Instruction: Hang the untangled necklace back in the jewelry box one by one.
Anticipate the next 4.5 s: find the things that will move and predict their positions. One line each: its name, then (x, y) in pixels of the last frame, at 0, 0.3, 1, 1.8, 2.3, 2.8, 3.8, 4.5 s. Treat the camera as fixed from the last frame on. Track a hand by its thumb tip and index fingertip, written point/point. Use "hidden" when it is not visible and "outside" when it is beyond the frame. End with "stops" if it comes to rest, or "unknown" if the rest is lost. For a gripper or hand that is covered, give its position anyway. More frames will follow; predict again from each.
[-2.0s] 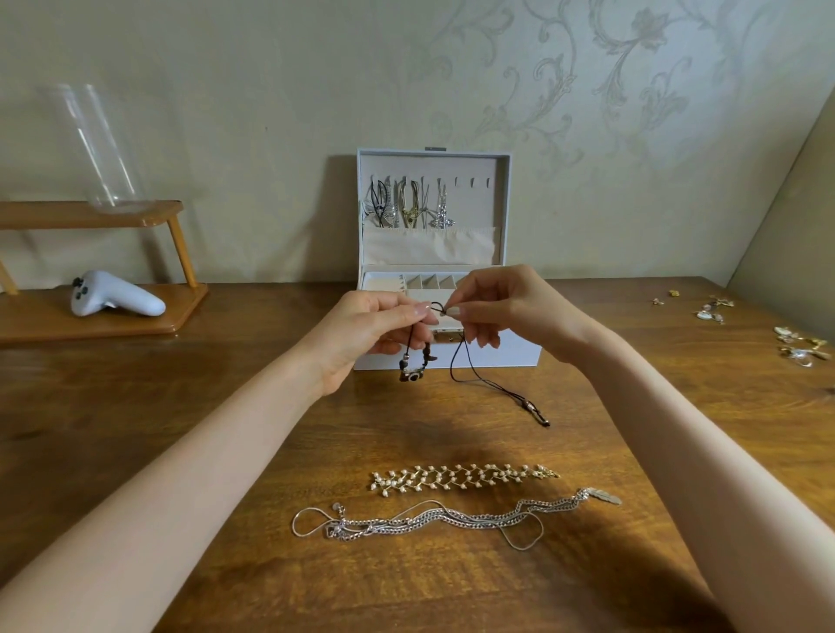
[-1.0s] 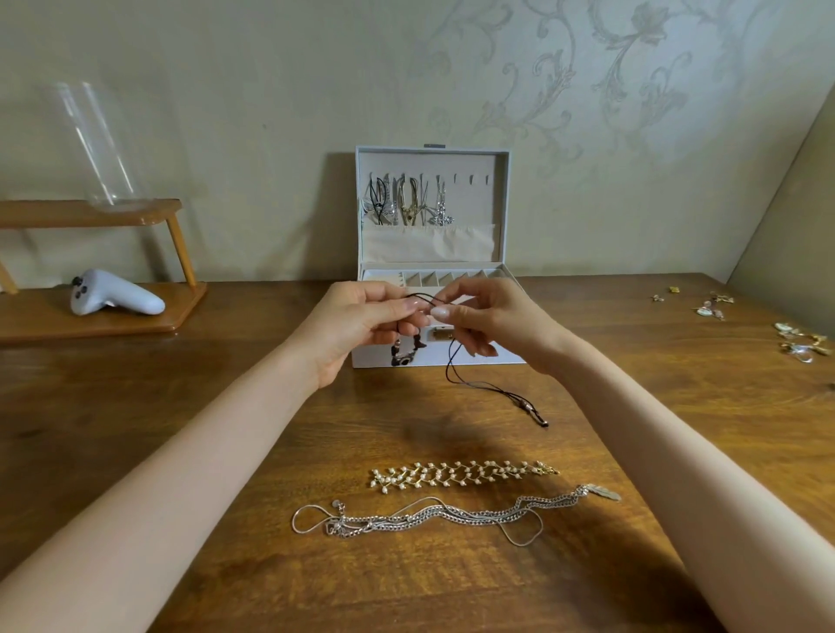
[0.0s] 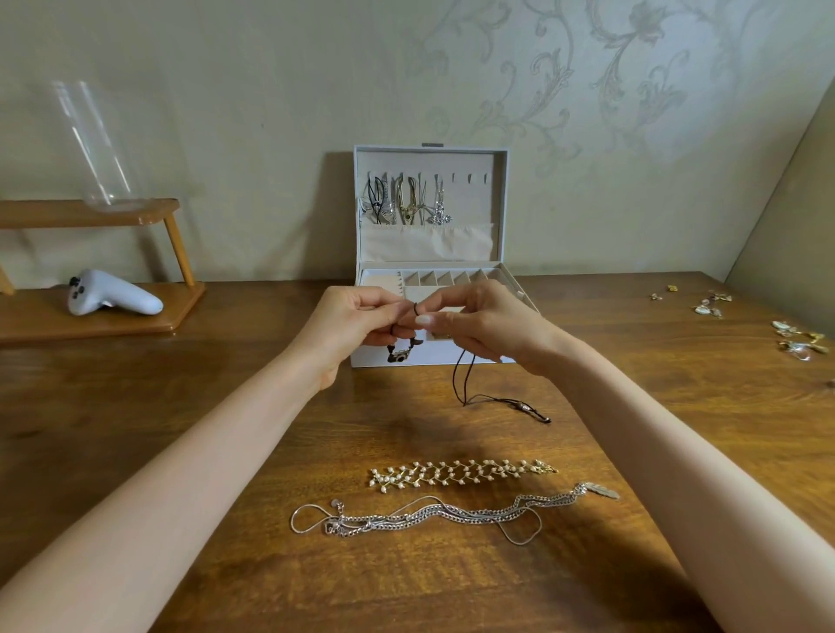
black cord necklace with pendant: (457, 365) (449, 356) (434, 348) (455, 304) (462, 274) (463, 243) (456, 240) (456, 223)
left hand: (407, 305)/(419, 308) (405, 302)/(412, 298) (412, 282)/(417, 278) (455, 227)/(455, 210) (453, 209)/(450, 207) (436, 167)/(441, 161) (426, 230)/(431, 229) (439, 239)/(437, 233)
right hand: (417, 316)/(414, 325) (437, 303)/(417, 345) (403, 342)/(422, 338) (461, 231)/(467, 212) (460, 216)/(460, 218) (467, 172)/(466, 171) (448, 246)/(450, 248) (480, 235)/(482, 233)

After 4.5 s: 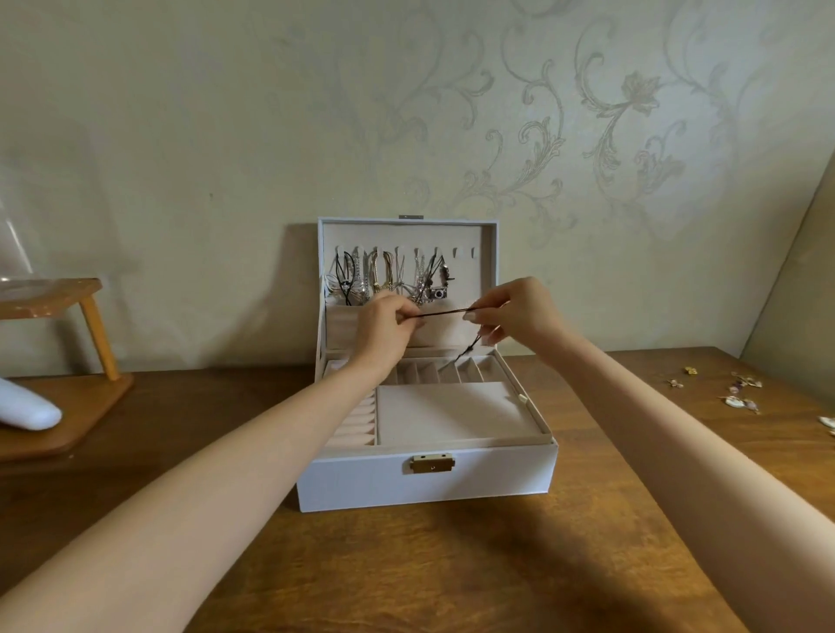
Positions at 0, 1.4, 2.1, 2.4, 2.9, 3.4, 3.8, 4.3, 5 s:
black cord necklace with pendant: (440, 307) (434, 296) (432, 286) (433, 286) (434, 288) (437, 284) (441, 279) stops
left hand: (421, 322)/(418, 315) (409, 321)/(408, 313) (405, 314)/(407, 322) (411, 314)/(413, 322) (417, 327)/(419, 332) (419, 338)/(418, 318) (410, 321)/(413, 318) (416, 477)/(417, 441) outside
right hand: (470, 319)/(472, 317) (463, 306)/(451, 305) (444, 311)/(433, 306) (439, 322)/(428, 327) (436, 329)/(433, 330) (449, 331)/(432, 317) (475, 327)/(455, 316) (456, 449)/(438, 443) (458, 632)/outside

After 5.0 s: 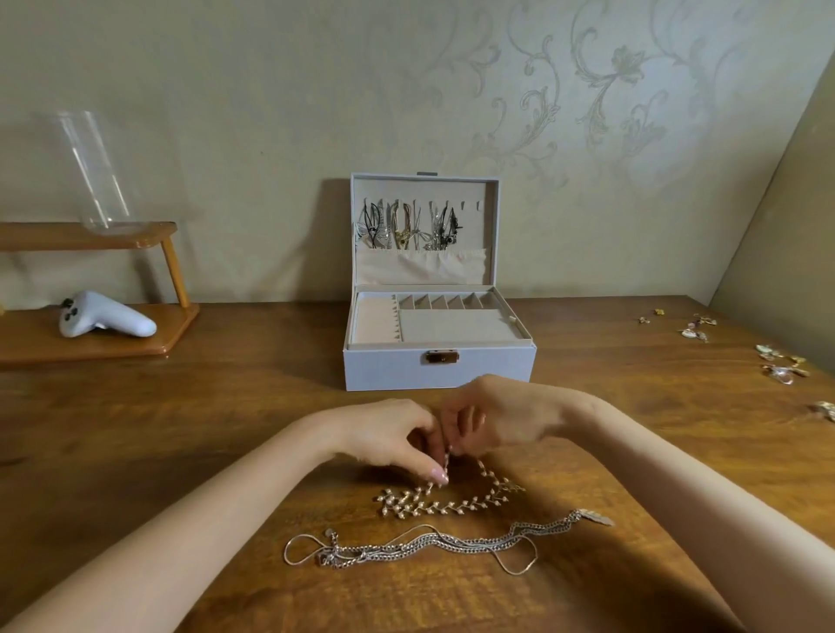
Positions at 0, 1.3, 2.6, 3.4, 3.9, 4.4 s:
gold leaf necklace: (450, 493) (447, 381) (469, 255) (464, 244) (469, 235) (468, 233)
left hand: (453, 474)/(443, 464) (417, 375)/(422, 375) (457, 205)/(450, 208) (462, 240)/(458, 234) (453, 245)/(460, 241) (446, 260)/(443, 243)
right hand: (458, 447)/(452, 446) (469, 334)/(464, 313) (475, 209)/(477, 209) (465, 235)/(464, 237) (467, 262)/(470, 254) (471, 264)/(475, 266)

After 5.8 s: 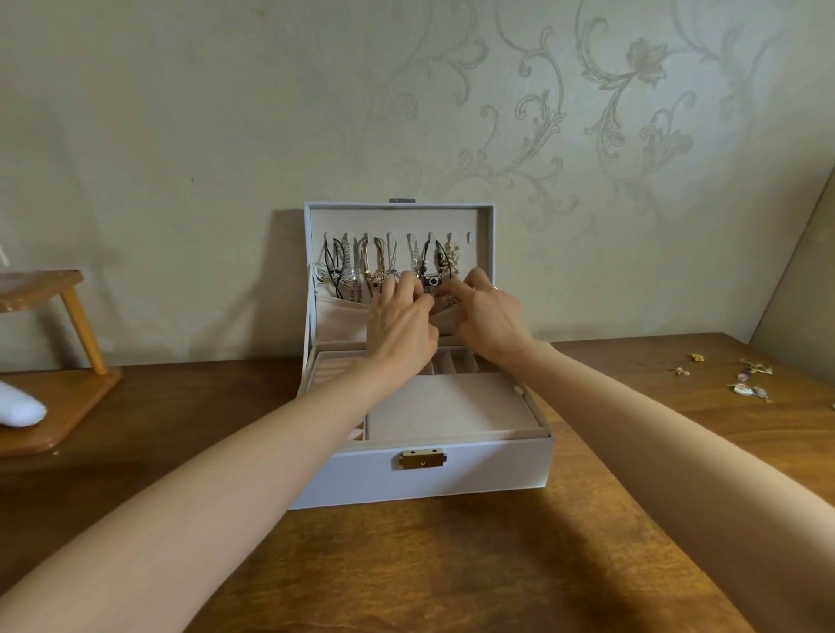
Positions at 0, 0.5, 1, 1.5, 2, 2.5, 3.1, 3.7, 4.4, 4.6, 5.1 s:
silver multi-strand chain necklace: hidden hidden hidden hidden outside outside outside (392, 620) (404, 615) (404, 616) (408, 629)
left hand: (423, 318)/(423, 306) (425, 320)/(427, 298) (432, 328)/(424, 310) (431, 331)/(430, 307) (454, 443)/(443, 441) outside (438, 589)/(422, 581) (376, 541)/(362, 544) (406, 473)/(422, 502) (405, 491)/(422, 514) (453, 532)/(453, 518)
right hand: (465, 311)/(441, 289) (467, 316)/(435, 303) (467, 299)/(450, 274) (473, 320)/(446, 312) (467, 413)/(451, 401) (444, 572)/(408, 565) (438, 556)/(429, 550) (461, 596)/(468, 590) (476, 536)/(446, 507) (477, 518)/(458, 500) (461, 490)/(456, 488)

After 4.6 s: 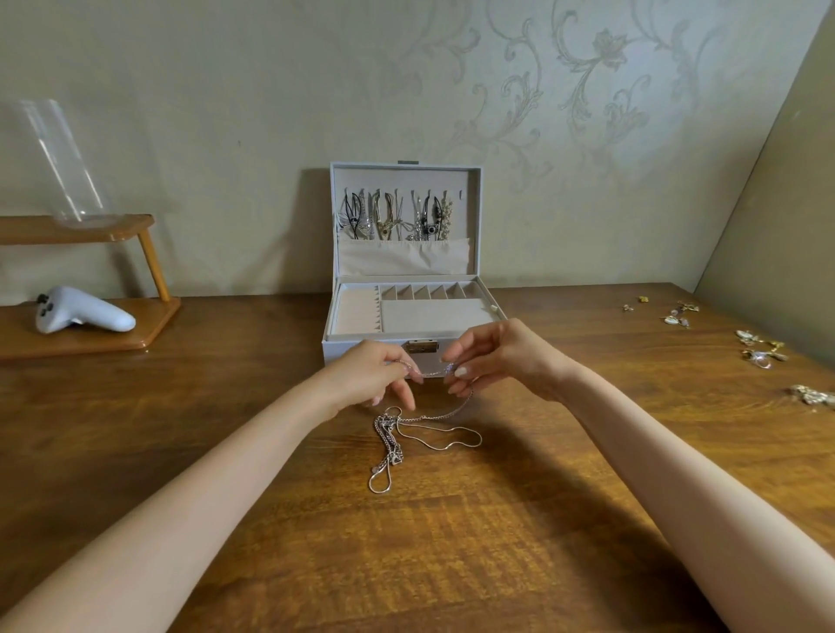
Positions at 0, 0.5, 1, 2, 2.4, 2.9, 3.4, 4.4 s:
silver multi-strand chain necklace: (411, 424) (414, 423) (410, 419) (408, 390) (413, 389) (427, 387) (417, 383) (423, 376)
left hand: (411, 361)/(422, 378) (442, 379)/(442, 374) (415, 323)/(420, 345) (429, 334)/(447, 325) (412, 336)/(419, 336) (420, 320)/(419, 331) (419, 324)/(414, 347) (419, 318)/(404, 339)
right hand: (458, 377)/(446, 365) (448, 357)/(445, 354) (457, 365)/(456, 362) (437, 330)/(421, 306) (442, 331)/(446, 337) (438, 332)/(441, 339) (457, 312)/(468, 319) (479, 280)/(473, 308)

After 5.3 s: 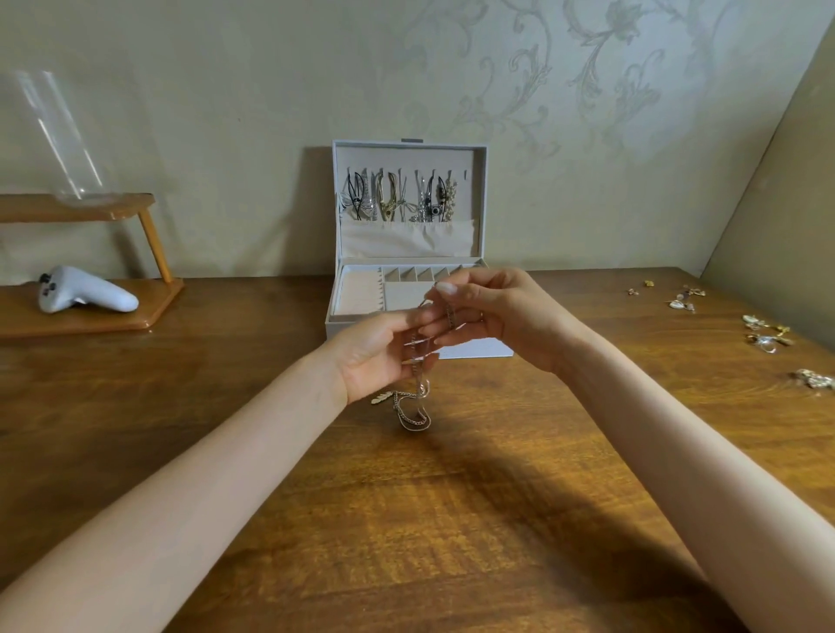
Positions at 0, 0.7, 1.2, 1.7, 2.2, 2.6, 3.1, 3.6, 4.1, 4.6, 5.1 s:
silver multi-strand chain necklace: (420, 368) (421, 366) (416, 370) (419, 380) (406, 344) (405, 324) (404, 325) (434, 253) (443, 250) (460, 216) (466, 217)
left hand: (440, 312)/(449, 311) (452, 320)/(458, 318) (447, 335)/(444, 345) (449, 327)/(468, 347) (417, 293)/(416, 310) (403, 275)/(398, 292) (397, 265)/(395, 284) (441, 204)/(448, 216) (451, 217)/(451, 219) (445, 170)/(447, 171) (446, 165)/(449, 159)
right hand: (441, 292)/(425, 305) (443, 285)/(435, 298) (431, 300)/(424, 311) (421, 312)/(421, 318) (441, 302)/(441, 312) (434, 346)/(432, 355) (429, 359)/(427, 375) (443, 264)/(446, 273) (449, 231)/(445, 222) (473, 172)/(472, 170) (486, 177)/(485, 174)

